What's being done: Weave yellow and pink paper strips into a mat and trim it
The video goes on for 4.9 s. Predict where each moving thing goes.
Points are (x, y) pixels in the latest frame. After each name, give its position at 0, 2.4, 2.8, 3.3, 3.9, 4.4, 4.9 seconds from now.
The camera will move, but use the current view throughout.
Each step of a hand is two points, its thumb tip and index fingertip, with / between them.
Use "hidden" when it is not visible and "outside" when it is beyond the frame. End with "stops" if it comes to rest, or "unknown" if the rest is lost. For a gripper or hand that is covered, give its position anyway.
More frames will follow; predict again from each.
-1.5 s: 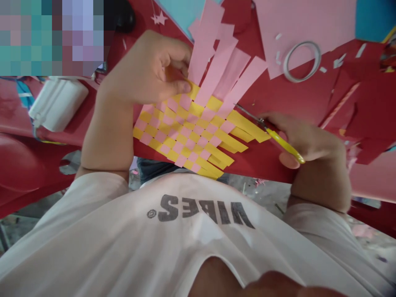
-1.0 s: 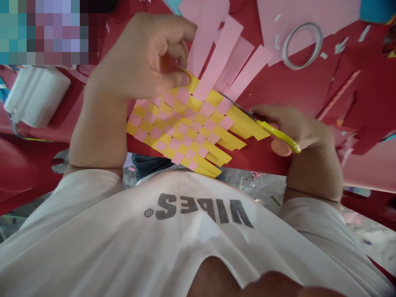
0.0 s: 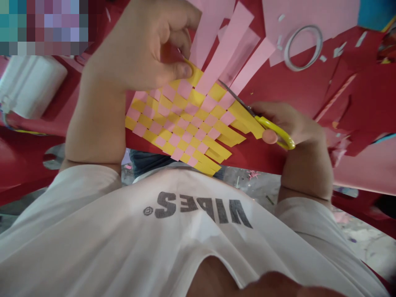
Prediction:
left hand: (206, 79)/(205, 52) (192, 77)/(208, 53) (198, 72)/(211, 56) (193, 73)/(207, 52) (199, 78)/(208, 57) (200, 77)/(214, 56) (199, 77)/(218, 59)
right hand: (256, 143)/(241, 123) (243, 130)/(246, 119) (244, 139)/(248, 119) (250, 141)/(246, 121) (243, 135)/(243, 122) (246, 134)/(252, 121) (247, 141)/(246, 123)

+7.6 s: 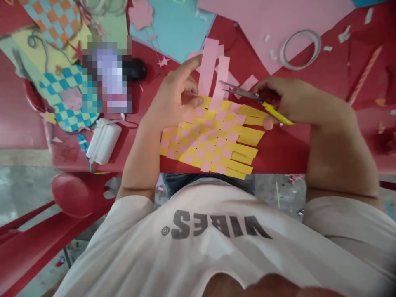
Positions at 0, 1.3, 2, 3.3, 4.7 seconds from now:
yellow and pink woven paper mat: (203, 136) (207, 140) (211, 142) stops
yellow-handled scissors: (260, 100) (249, 115) (247, 116) (247, 116) (252, 108)
left hand: (203, 102)/(207, 58) (206, 112)/(208, 58) (211, 112)/(218, 61) (205, 113)/(222, 69) (207, 113)/(222, 71)
right hand: (252, 117)/(252, 95) (256, 122)/(244, 110) (251, 122)/(240, 115) (254, 117)/(249, 119) (249, 112)/(257, 111)

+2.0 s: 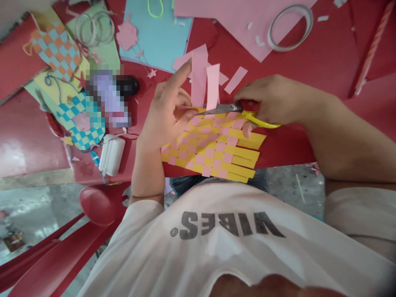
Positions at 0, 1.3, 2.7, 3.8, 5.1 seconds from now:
yellow and pink woven paper mat: (203, 143) (202, 143) (204, 143) (201, 125) (174, 93)
yellow-handled scissors: (241, 110) (240, 110) (245, 101) (290, 35) hidden
left hand: (198, 113)/(193, 63) (194, 115)/(199, 70) (197, 114)/(201, 71) (183, 97)/(180, 96) (117, 68)/(111, 73)
right hand: (246, 116)/(233, 110) (248, 109)/(243, 112) (243, 105)/(251, 103) (273, 75)/(263, 58) unknown

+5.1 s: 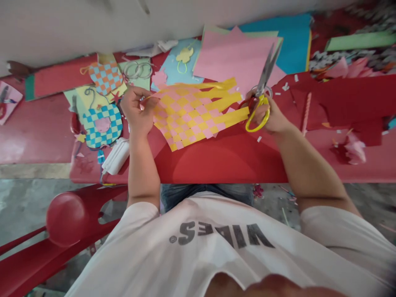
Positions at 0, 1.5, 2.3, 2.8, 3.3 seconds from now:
yellow and pink woven paper mat: (187, 116) (195, 116) (197, 134) (193, 131) (187, 124)
yellow-handled scissors: hidden (259, 101) (254, 111) (257, 98) (259, 99)
left hand: (157, 95)/(149, 97) (179, 113)/(173, 103) (183, 109)/(184, 107) (180, 105)/(175, 107) (166, 97)/(162, 100)

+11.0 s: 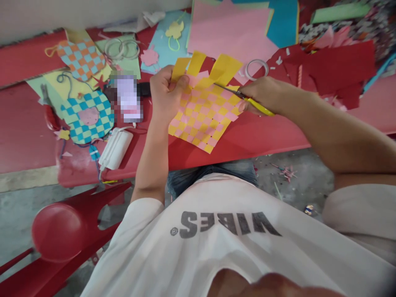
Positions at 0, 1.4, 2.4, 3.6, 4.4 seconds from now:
yellow-handled scissors: (244, 97) (248, 92) (253, 98) (234, 98) (234, 99)
right hand: (232, 108)/(240, 104) (238, 106)/(244, 100) (238, 123)/(253, 91) (220, 113)/(235, 101) (220, 114)/(231, 105)

